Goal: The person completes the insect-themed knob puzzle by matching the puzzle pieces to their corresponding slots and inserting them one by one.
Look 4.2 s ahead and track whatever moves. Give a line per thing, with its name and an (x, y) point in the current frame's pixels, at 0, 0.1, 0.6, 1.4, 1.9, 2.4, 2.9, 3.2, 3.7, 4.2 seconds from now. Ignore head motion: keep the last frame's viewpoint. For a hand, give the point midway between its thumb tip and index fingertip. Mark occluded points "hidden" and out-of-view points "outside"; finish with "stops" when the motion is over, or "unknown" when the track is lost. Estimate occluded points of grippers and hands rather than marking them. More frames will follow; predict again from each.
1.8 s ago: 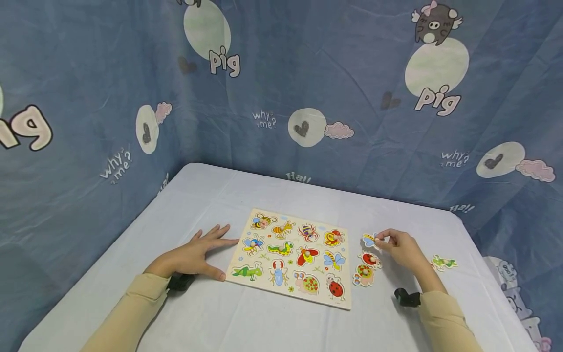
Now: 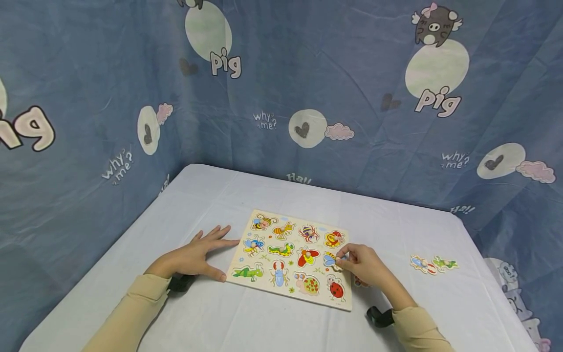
right hand: (328, 259) (327, 260) (327, 262) (328, 261) (351, 250) (394, 246) (436, 257) (439, 264) stops

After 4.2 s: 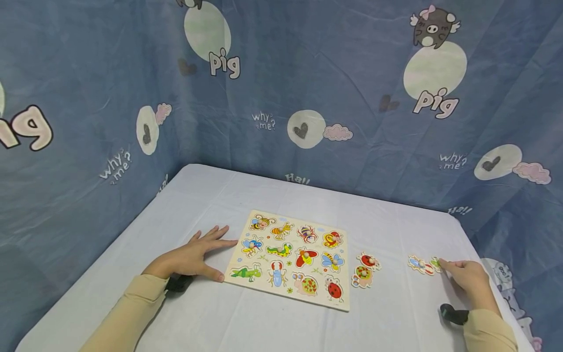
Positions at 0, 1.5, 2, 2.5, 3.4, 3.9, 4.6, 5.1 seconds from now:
green grasshopper puzzle piece: (438, 263) (425, 253) (424, 252) (420, 247) (383, 233) (359, 236) (334, 237) (317, 242)
right hand: (435, 268) (420, 257) (420, 258) (416, 251) (379, 235) (355, 236) (332, 237) (315, 241)

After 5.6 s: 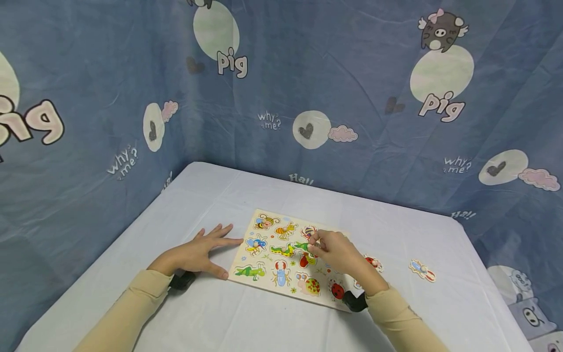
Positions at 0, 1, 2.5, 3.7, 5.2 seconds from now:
green grasshopper puzzle piece: (304, 246) (272, 260) (247, 272) stops
right hand: (301, 247) (269, 259) (243, 270) (243, 270) (280, 255)

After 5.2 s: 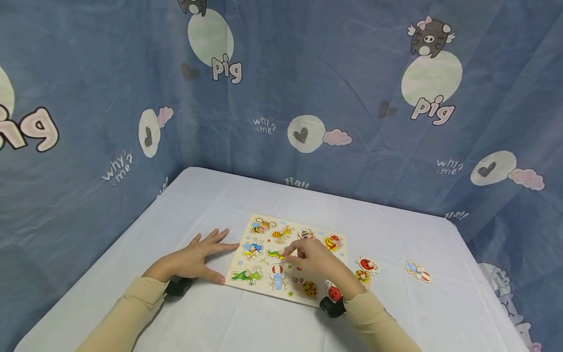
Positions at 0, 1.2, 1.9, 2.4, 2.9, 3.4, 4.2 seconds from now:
right hand: (277, 258) (355, 249) (399, 254) (407, 261) (408, 269) stops

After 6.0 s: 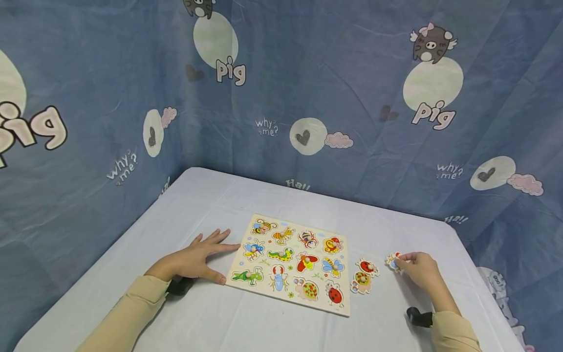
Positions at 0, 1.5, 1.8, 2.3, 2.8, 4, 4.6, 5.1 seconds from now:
blue stag beetle puzzle piece with red pincers: (395, 262) (352, 255) (341, 254) (327, 253) (314, 256) (290, 273) (283, 277) (280, 278)
right hand: (388, 260) (343, 254) (334, 253) (319, 253) (306, 257) (284, 273) (275, 277) (271, 277)

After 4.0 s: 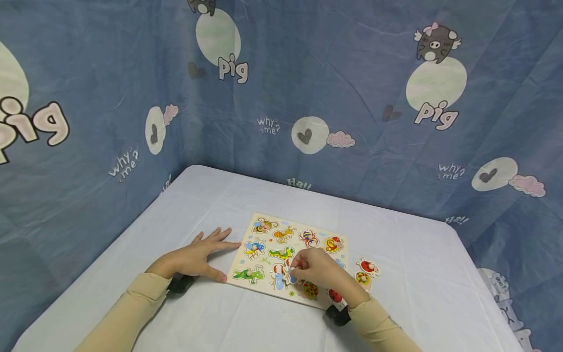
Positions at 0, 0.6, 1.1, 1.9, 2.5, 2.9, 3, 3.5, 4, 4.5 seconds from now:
blue stag beetle puzzle piece with red pincers: (291, 272) (283, 276) (280, 277) stops
right hand: (285, 271) (276, 275) (272, 276) (271, 278) (270, 278) (279, 274) (283, 273) (310, 268) (338, 260) (354, 267)

